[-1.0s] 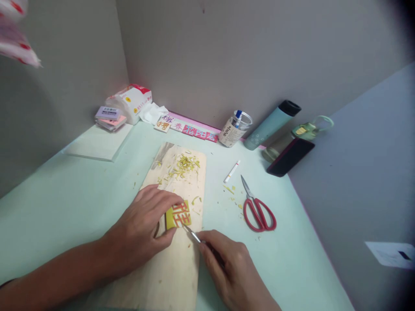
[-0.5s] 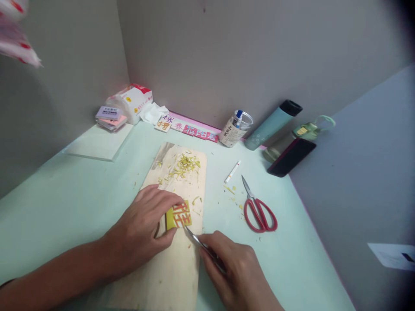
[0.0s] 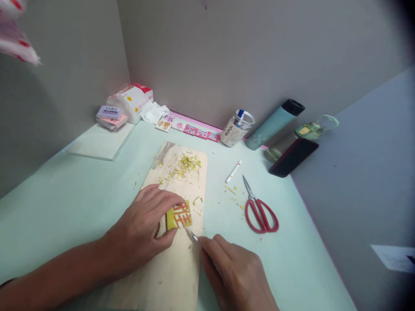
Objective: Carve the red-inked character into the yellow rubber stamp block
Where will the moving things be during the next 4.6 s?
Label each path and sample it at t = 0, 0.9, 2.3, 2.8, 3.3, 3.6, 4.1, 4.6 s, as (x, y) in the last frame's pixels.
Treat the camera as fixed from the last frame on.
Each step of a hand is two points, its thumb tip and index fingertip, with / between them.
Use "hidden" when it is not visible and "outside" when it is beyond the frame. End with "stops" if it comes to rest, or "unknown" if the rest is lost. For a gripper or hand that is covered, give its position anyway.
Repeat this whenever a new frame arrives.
silver craft knife: (196, 238) (198, 241) (190, 233) hidden hidden hidden (192, 232) (200, 229)
right hand: (209, 250)/(200, 252) (200, 248)/(193, 250) (192, 237)/(192, 247) (186, 223)/(191, 238) (188, 225)/(199, 246) (188, 227)/(204, 247) (189, 233)/(205, 253) (205, 234)/(203, 242)

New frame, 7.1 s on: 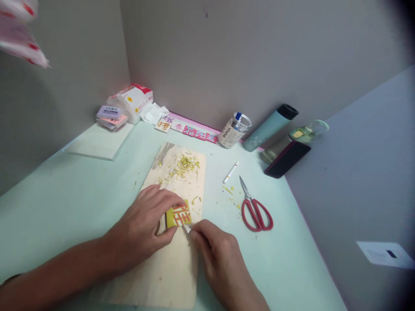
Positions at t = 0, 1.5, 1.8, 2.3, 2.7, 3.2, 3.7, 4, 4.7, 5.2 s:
silver craft knife: (189, 229) hidden hidden (199, 223) (204, 242) (189, 228) (190, 233) (204, 221) (224, 238) (223, 245)
left hand: (170, 220)/(184, 207) (172, 218)/(184, 204) (170, 223)/(183, 203) (171, 219)/(182, 199) (171, 218)/(184, 199) (172, 219)/(184, 202) (171, 221)/(184, 202) (171, 222)/(184, 203) (170, 220)/(188, 205) (170, 221)/(188, 206)
right hand: (198, 232)/(192, 246) (188, 223)/(194, 243) (187, 223)/(191, 245) (203, 226)/(203, 239) (201, 235)/(197, 246) (199, 235)/(194, 246) (193, 235)/(194, 248) (206, 221)/(206, 234) (217, 214)/(211, 205) (221, 217)/(220, 210)

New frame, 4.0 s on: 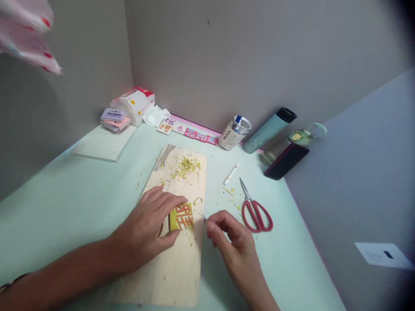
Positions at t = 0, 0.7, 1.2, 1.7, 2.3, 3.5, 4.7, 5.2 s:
silver craft knife: (206, 222) (226, 239) (226, 245) (249, 226) (239, 243) (216, 236) hidden hidden
white marker with red tip: (231, 174) (231, 174) (231, 174) (231, 174) (231, 174) (231, 174) (227, 181) (232, 197)
right hand: (209, 222)/(209, 235) (219, 215)/(213, 206) (223, 218)/(222, 211) (226, 212)/(217, 213) (219, 215)/(211, 210) (201, 224)/(202, 209) (234, 167)/(232, 172) unknown

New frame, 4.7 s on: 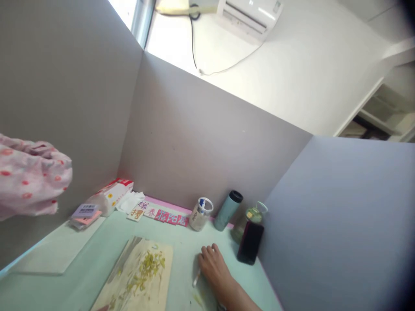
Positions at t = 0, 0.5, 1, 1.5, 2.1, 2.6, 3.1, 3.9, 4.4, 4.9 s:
white marker with red tip: (196, 276) outside outside outside outside outside outside outside outside outside

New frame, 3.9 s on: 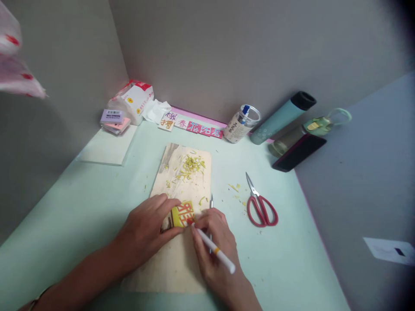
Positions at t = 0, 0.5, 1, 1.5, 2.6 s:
white marker with red tip: (212, 246) (225, 239) (216, 243) (230, 231) (227, 255)
left hand: (178, 223)/(179, 208) (178, 224)/(180, 207) (178, 224)/(179, 207) (181, 225)/(179, 204) (177, 230)/(185, 219)
right hand: (198, 230)/(194, 236) (208, 221)/(207, 229) (202, 228)/(200, 237) (212, 218)/(214, 226) (224, 248)/(214, 247)

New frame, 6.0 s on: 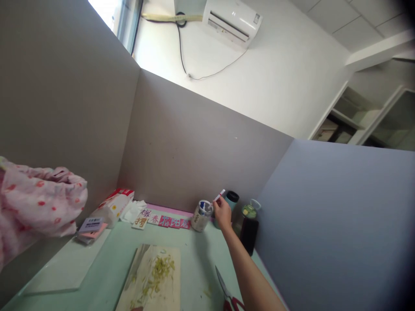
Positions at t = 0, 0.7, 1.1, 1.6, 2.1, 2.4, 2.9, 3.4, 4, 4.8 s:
white marker with red tip: (217, 198) (205, 211) (205, 211) hidden hidden hidden hidden hidden hidden hidden
right hand: (212, 198)/(214, 195) (217, 307)/(211, 308) outside outside outside outside outside outside outside outside

